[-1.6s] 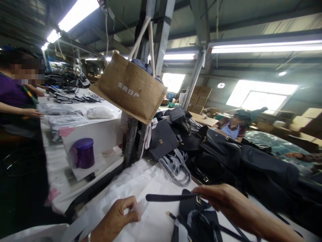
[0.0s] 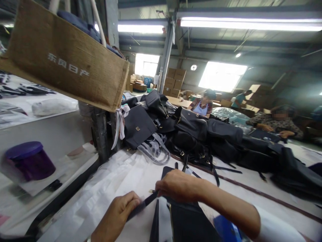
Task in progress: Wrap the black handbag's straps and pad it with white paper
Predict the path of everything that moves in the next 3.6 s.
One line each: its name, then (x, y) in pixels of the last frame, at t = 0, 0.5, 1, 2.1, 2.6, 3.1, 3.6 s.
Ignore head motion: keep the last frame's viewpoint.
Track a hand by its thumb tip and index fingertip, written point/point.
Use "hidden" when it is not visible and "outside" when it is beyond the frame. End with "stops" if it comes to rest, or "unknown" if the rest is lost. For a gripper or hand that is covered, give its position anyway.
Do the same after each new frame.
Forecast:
black handbag with straps: (182, 216) (187, 223) (181, 216) outside stops
translucent white paper sleeve: (132, 212) (137, 179) (155, 175) (159, 171) stops
left hand: (141, 197)/(139, 211) (164, 164)/(165, 169) (153, 181)/(149, 186) outside outside outside outside
right hand: (161, 194)/(160, 192) (158, 180)/(155, 162) (171, 170)/(168, 167) outside outside outside outside

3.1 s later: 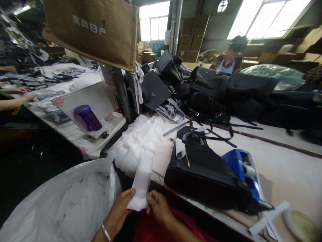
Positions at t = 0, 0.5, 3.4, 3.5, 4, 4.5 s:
black handbag with straps: (204, 173) (204, 173) (189, 141) (187, 140) (207, 122) (202, 130)
translucent white paper sleeve: (142, 182) (147, 190) hidden hidden hidden (199, 109)
left hand: (137, 189)/(143, 195) (137, 188)/(136, 192) unknown
right hand: (146, 195)/(147, 203) (151, 194)/(152, 199) (236, 128)/(239, 131) (234, 130)/(237, 132) (222, 101)/(220, 104) (222, 78)/(221, 83)

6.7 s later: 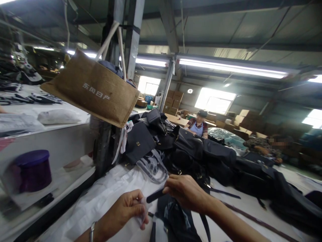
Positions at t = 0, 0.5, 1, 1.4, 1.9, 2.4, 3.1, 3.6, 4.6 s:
black handbag with straps: (175, 223) (177, 225) (184, 234) (182, 228) (177, 215) (177, 214) (175, 210) (179, 212) outside
translucent white paper sleeve: (159, 192) (159, 192) (159, 192) (159, 192) (159, 192) (159, 192) (159, 192) (151, 203) (156, 160)
translucent white paper sleeve: (142, 211) (143, 214) (148, 217) (144, 229) (152, 205) (167, 187) (167, 183) (169, 180) (163, 152)
left hand: (148, 207)/(143, 209) (147, 211)/(145, 209) (153, 210)/(153, 217) (148, 216)/(143, 227) (155, 197)/(151, 207) (167, 185)/(164, 190) (168, 181)/(165, 186) (170, 184)/(169, 185) (168, 153)/(158, 156)
right hand: (166, 190)/(170, 194) (166, 193)/(171, 197) (161, 208)/(163, 209) (169, 216)/(167, 216) (172, 205)/(172, 205) (174, 191)/(172, 187) (176, 186)/(172, 182) (180, 186)/(172, 178) (178, 158)/(171, 150)

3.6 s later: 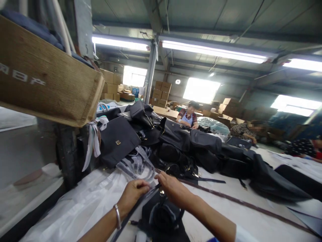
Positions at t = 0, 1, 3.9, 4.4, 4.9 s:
translucent white paper sleeve: (128, 216) (82, 225) hidden hidden hidden
translucent white paper sleeve: (151, 183) (105, 171) hidden hidden hidden
left hand: (152, 189)/(151, 189) (112, 173)/(102, 176) unknown
right hand: (163, 188)/(155, 181) (135, 177)/(125, 164) outside unknown

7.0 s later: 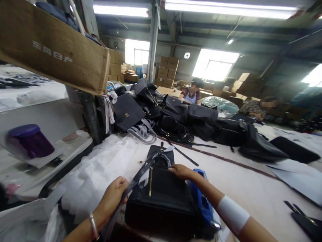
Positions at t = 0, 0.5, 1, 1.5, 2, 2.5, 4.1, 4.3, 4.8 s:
black handbag with straps: (161, 198) (161, 211) (163, 215) (164, 212) (160, 208) (158, 206) (161, 211) (161, 213) (162, 215)
translucent white paper sleeve: (132, 185) (132, 210) (130, 219) (116, 211) (120, 212) (126, 199) (147, 186) (152, 182) (158, 182)
translucent white paper sleeve: (129, 188) (134, 211) (133, 219) (119, 209) (122, 213) (128, 199) (148, 183) (153, 181) (159, 180)
left hand: (132, 179)/(128, 190) (123, 216)/(121, 231) (122, 216)/(120, 231) (112, 202)/(108, 214) (118, 200)/(114, 211) (125, 189)/(124, 196) (146, 178)/(147, 181) (151, 177)/(151, 179) (156, 177)/(156, 179)
right hand: (171, 169)/(172, 172) (183, 207)/(177, 197) (185, 211)/(179, 201) (150, 189)/(148, 188) (138, 198)/(147, 198) (145, 188)/(143, 189) (154, 188)/(149, 188) (159, 187)/(155, 181) (164, 186)/(162, 184)

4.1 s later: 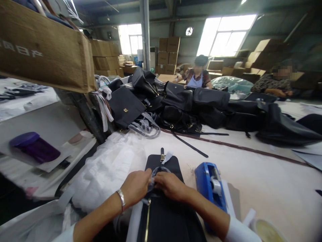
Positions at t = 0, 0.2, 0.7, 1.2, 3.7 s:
black handbag with straps: (166, 212) (167, 213) (168, 215) (169, 216) (170, 187)
translucent white paper sleeve: (150, 185) (156, 181) (162, 179) hidden (164, 185)
translucent white paper sleeve: (151, 182) (157, 179) (163, 178) hidden (165, 187)
left hand: (148, 178)/(149, 180) (153, 175)/(154, 177) (160, 176)/(160, 176) (169, 180)/(166, 179) (179, 181)/(177, 174)
right hand: (158, 187)/(153, 187) (164, 185)/(160, 179) (169, 183)/(167, 181) (172, 185)/(171, 183) (169, 183)/(166, 182)

